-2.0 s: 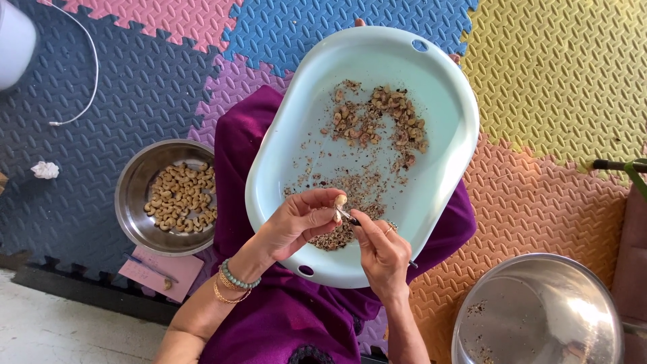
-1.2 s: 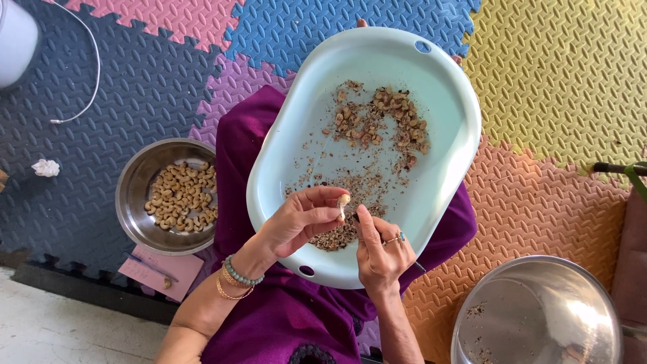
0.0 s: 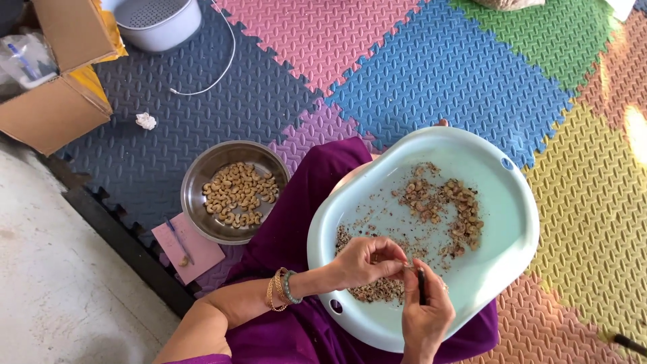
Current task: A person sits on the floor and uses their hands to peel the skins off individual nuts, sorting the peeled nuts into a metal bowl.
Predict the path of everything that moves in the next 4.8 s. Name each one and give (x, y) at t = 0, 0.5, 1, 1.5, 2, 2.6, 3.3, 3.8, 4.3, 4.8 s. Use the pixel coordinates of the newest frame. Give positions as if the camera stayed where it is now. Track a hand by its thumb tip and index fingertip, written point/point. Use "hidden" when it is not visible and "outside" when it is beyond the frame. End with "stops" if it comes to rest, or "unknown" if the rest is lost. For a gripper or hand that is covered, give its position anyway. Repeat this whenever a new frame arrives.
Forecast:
cashew nut: (406, 266) (399, 266) (395, 276) (398, 267) (402, 267) (394, 247) (390, 254) (388, 255) (386, 266) (386, 266)
small black-handled knife: (421, 280) (427, 279) (425, 286) (425, 280) (429, 287) (395, 272) (396, 272) (412, 274) stops
left hand: (398, 271)/(404, 262) (389, 277)/(410, 254) (382, 290)/(407, 268) (387, 288)/(408, 260) (387, 284)/(410, 258) (382, 268)/(400, 239) (380, 271)/(396, 246) (381, 269)/(394, 250) (384, 274)/(386, 265) (384, 271)/(391, 262)
right hand: (406, 275)/(417, 262) (405, 277)/(413, 263) (403, 285)/(412, 272) (404, 277)/(412, 267) (412, 283)/(418, 270) (392, 284)/(397, 266) (398, 280)/(402, 263) (409, 285)/(418, 274) stops

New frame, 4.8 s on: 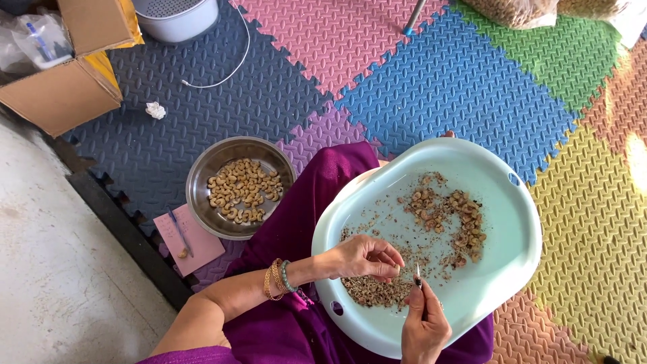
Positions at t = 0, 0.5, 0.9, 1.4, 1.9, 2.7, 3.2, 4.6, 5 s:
cashew nut: (395, 271) (398, 275) (398, 277) (399, 280) (400, 282) (396, 286) (398, 272) (400, 282) (399, 284)
small black-handled knife: (419, 280) (418, 281) (414, 284) (414, 286) (414, 288) (415, 288) (402, 295) (393, 298) (396, 306)
left hand: (393, 275)/(400, 267) (389, 287)/(401, 270) (391, 296)/(401, 278) (393, 290)/(400, 282) (388, 294)/(401, 277) (390, 296)/(404, 280) (390, 284)/(404, 267) (390, 299)/(406, 280) (389, 299)/(408, 280)
right hand: (414, 292)/(422, 281) (407, 289)/(419, 277) (401, 286)/(409, 277) (400, 288)/(407, 281) (402, 291)/(410, 282) (403, 289)/(411, 282) (401, 307)/(405, 289) (395, 304)/(401, 291) (395, 314)/(402, 298)

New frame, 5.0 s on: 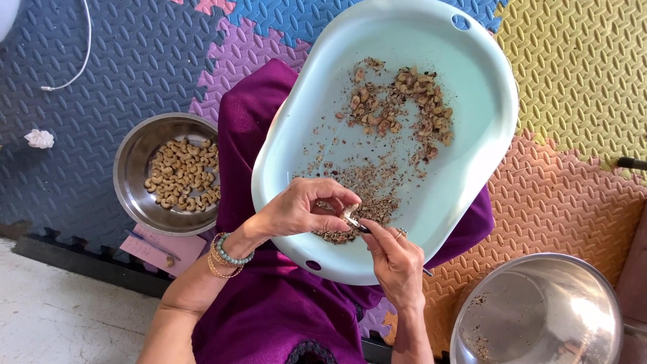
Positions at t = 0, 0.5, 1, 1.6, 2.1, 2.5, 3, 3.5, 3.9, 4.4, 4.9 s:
cashew nut: (350, 211) (349, 213) (347, 216) (347, 218) (345, 215) (347, 219) (345, 220) (348, 220) (354, 209) (365, 225) (374, 231)
small black-handled knife: (362, 229) (362, 226) (375, 219) (380, 230) (370, 234) (361, 235) (363, 233) (375, 230) (365, 230) (396, 239) (397, 222)
left hand: (344, 232)/(357, 203) (343, 233)/(355, 205) (340, 236)/(354, 208) (338, 235)/(352, 207) (343, 233)/(351, 207) (342, 237)/(352, 212) (342, 235)/(350, 215) (340, 233)/(353, 210) (344, 224)/(352, 202) (356, 238)/(368, 223) (363, 237)/(371, 224)
right hand: (364, 237)/(364, 219) (368, 226)/(369, 213) (377, 219)/(380, 209) (386, 239)/(384, 223) (374, 239)/(370, 228) (367, 241)/(363, 230) (371, 237)/(369, 227) (377, 237)/(379, 223) (369, 238)/(369, 222) (394, 248)/(396, 229) (390, 230)/(389, 223)

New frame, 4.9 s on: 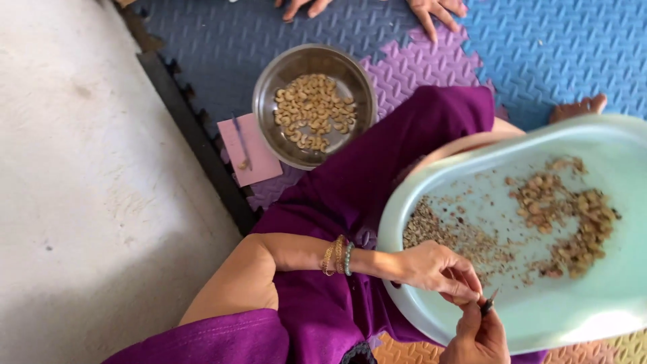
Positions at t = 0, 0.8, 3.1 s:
cashew nut: (465, 299) (476, 307) hidden
small black-handled knife: (486, 306) (490, 312) (573, 316)
left hand: (467, 302)/(473, 295) (461, 316)/(483, 301) unknown
right hand: (474, 307)/(473, 300) (480, 313)/(480, 307) (504, 298)/(525, 305)

